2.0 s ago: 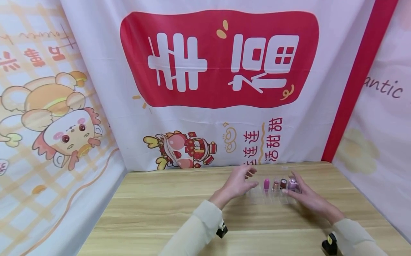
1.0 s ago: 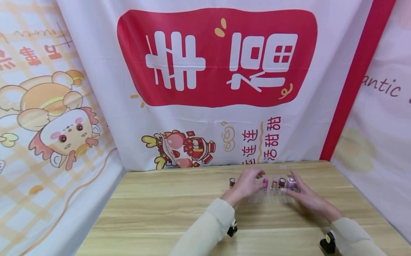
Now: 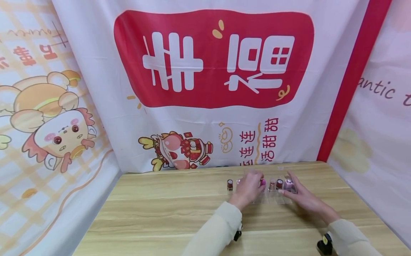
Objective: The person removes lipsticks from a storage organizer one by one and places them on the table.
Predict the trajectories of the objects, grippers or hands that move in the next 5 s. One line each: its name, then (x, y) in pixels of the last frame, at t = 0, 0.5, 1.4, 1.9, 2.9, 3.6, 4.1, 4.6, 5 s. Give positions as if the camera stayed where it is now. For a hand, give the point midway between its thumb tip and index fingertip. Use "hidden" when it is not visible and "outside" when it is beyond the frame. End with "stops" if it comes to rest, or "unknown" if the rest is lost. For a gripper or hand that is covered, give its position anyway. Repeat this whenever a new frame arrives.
hot pink lipstick: (263, 184) (263, 184) (263, 183) (264, 179) (262, 177) (257, 177) (251, 175) (245, 173) (239, 172)
left hand: (260, 184) (261, 185) (262, 181) (264, 177) (262, 172) (257, 174) (251, 172) (245, 170) (237, 169)

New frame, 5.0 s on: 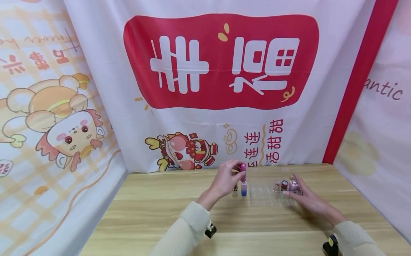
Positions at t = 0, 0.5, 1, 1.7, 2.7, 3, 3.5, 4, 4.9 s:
hot pink lipstick: (243, 173) (234, 173) (226, 177) (224, 182) (225, 188) stops
left hand: (242, 169) (233, 170) (226, 174) (223, 179) (224, 183) (224, 185) (224, 186) (224, 182) (226, 175)

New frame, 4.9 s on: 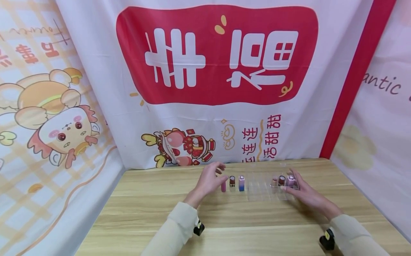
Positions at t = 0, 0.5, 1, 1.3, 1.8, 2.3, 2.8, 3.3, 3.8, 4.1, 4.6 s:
left hand: (224, 171) (226, 170) (236, 171) (243, 173) (252, 174) (258, 177) (265, 178) (271, 177) (272, 179) stops

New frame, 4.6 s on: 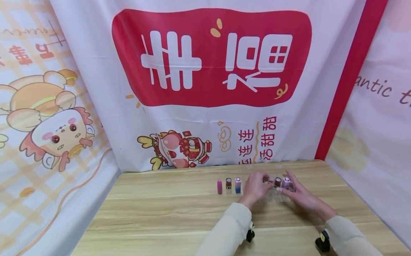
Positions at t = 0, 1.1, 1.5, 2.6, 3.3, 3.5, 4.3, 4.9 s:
rose gold lipstick: (270, 183) (269, 177) (264, 179) (256, 180) (250, 180) (247, 180) (235, 177) (226, 177)
left hand: (269, 182) (267, 171) (263, 171) (257, 172) (250, 173) (247, 172) (235, 169) (226, 169)

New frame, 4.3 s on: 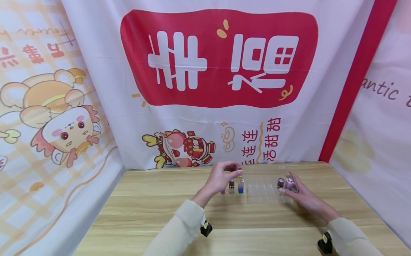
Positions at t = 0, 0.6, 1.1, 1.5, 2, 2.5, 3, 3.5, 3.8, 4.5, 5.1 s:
rose gold lipstick: (239, 176) (229, 176) (223, 176) (218, 176) (214, 178) (213, 183) (214, 188) stops
left hand: (239, 168) (230, 169) (224, 168) (218, 169) (212, 172) (211, 178) (212, 183) (210, 184) (208, 181) (204, 180) (203, 179)

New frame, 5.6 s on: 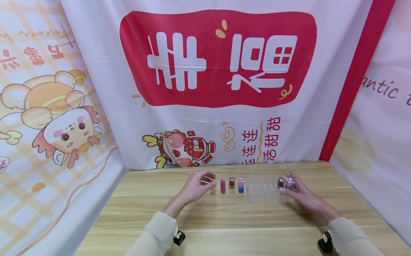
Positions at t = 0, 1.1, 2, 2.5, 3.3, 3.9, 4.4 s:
left hand: (213, 179) (240, 181) (257, 179) (266, 178) (273, 179) (277, 180) (279, 182)

